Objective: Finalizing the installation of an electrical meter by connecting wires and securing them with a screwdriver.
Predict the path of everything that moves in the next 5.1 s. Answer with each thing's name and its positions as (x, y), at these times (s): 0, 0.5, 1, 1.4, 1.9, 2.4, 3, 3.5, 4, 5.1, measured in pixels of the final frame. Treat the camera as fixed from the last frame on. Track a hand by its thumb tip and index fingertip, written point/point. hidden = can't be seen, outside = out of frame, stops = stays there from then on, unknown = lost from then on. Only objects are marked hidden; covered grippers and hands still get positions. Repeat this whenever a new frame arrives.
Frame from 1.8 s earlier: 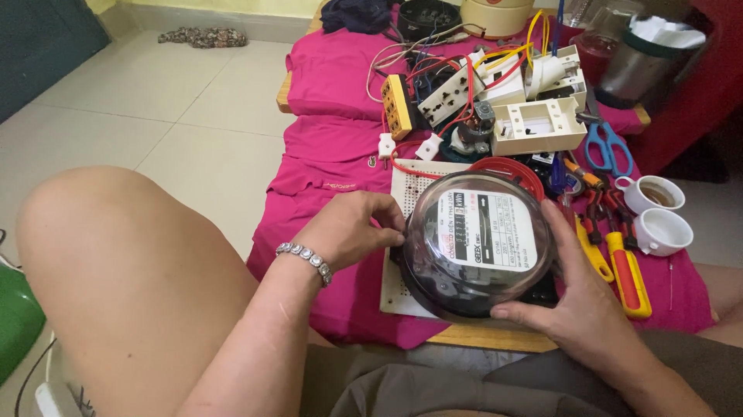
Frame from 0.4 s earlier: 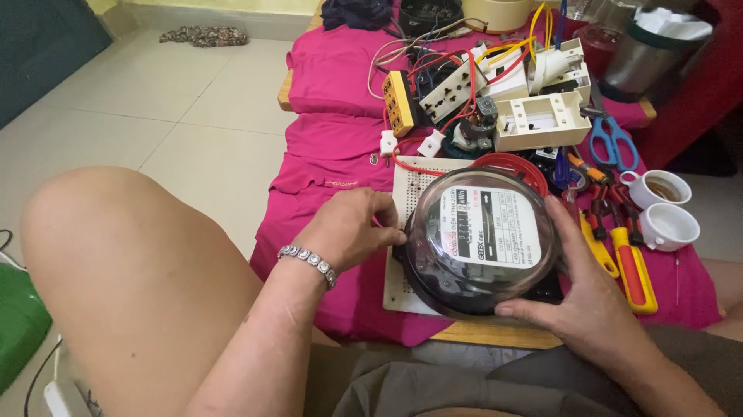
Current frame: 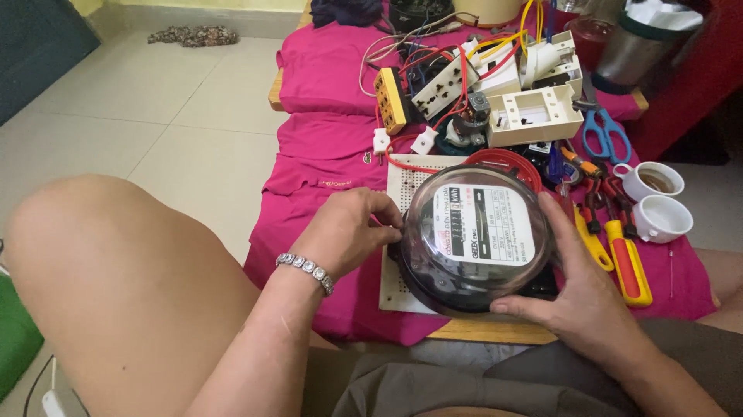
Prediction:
right hand: (497, 317)/(541, 194) (497, 315)/(543, 197) (498, 316)/(541, 198) (497, 316)/(541, 198) (497, 317)/(540, 199) (549, 290)/(572, 198) (557, 261)/(550, 243) stops

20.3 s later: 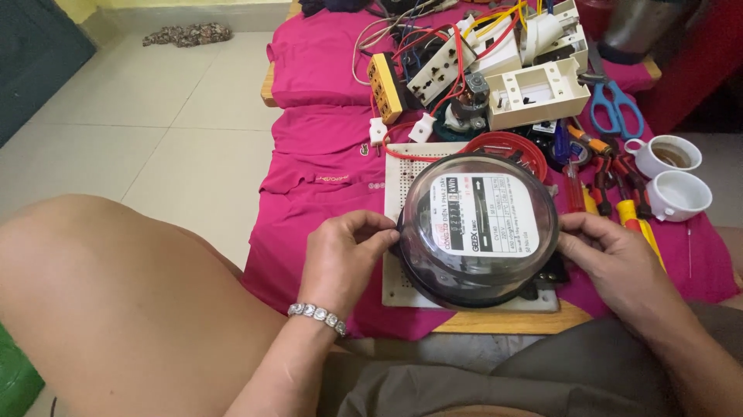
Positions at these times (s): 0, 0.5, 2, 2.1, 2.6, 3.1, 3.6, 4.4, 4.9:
red-handled screwdriver: (571, 169) (571, 169) (707, 132) (703, 129) (629, 143) (538, 81) (433, 100) (398, 111) (385, 111)
right hand: (559, 240)/(547, 226) (564, 238)/(550, 225) outside/(705, 128) outside/(698, 132) (612, 156)/(610, 156) (534, 77)/(522, 76) (417, 120)/(416, 122) (389, 145)/(385, 147) (389, 161)/(379, 155)

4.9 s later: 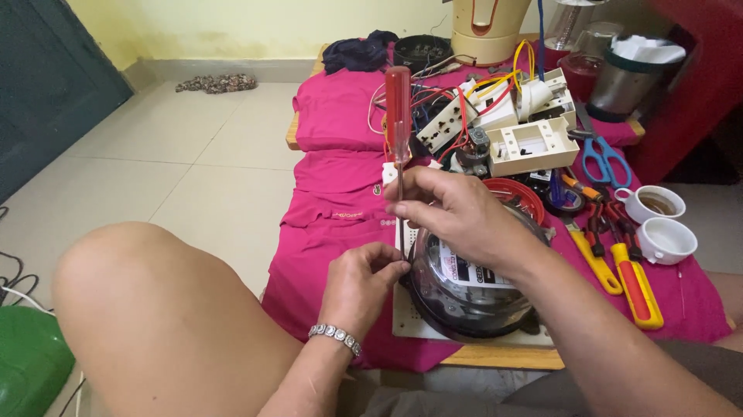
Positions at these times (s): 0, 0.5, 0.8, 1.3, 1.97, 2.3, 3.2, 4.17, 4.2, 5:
red-handled screwdriver: (399, 164) (400, 164) (390, 162) (398, 169) (421, 165) (670, 84) hidden (570, 227) stops
blue-handled screwdriver: (555, 188) (555, 188) (555, 188) (555, 188) (555, 188) (555, 188) (563, 193) (688, 188) (673, 182) (627, 108)
right hand: (402, 206)/(392, 200) (390, 212)/(404, 210) (400, 185)/(391, 143) (394, 188)/(382, 181) (400, 172)/(409, 156) (687, 77)/(702, 49) (555, 202)/(580, 201) (736, 161)/(708, 174) (725, 149)/(707, 162) (593, 121)/(602, 98)

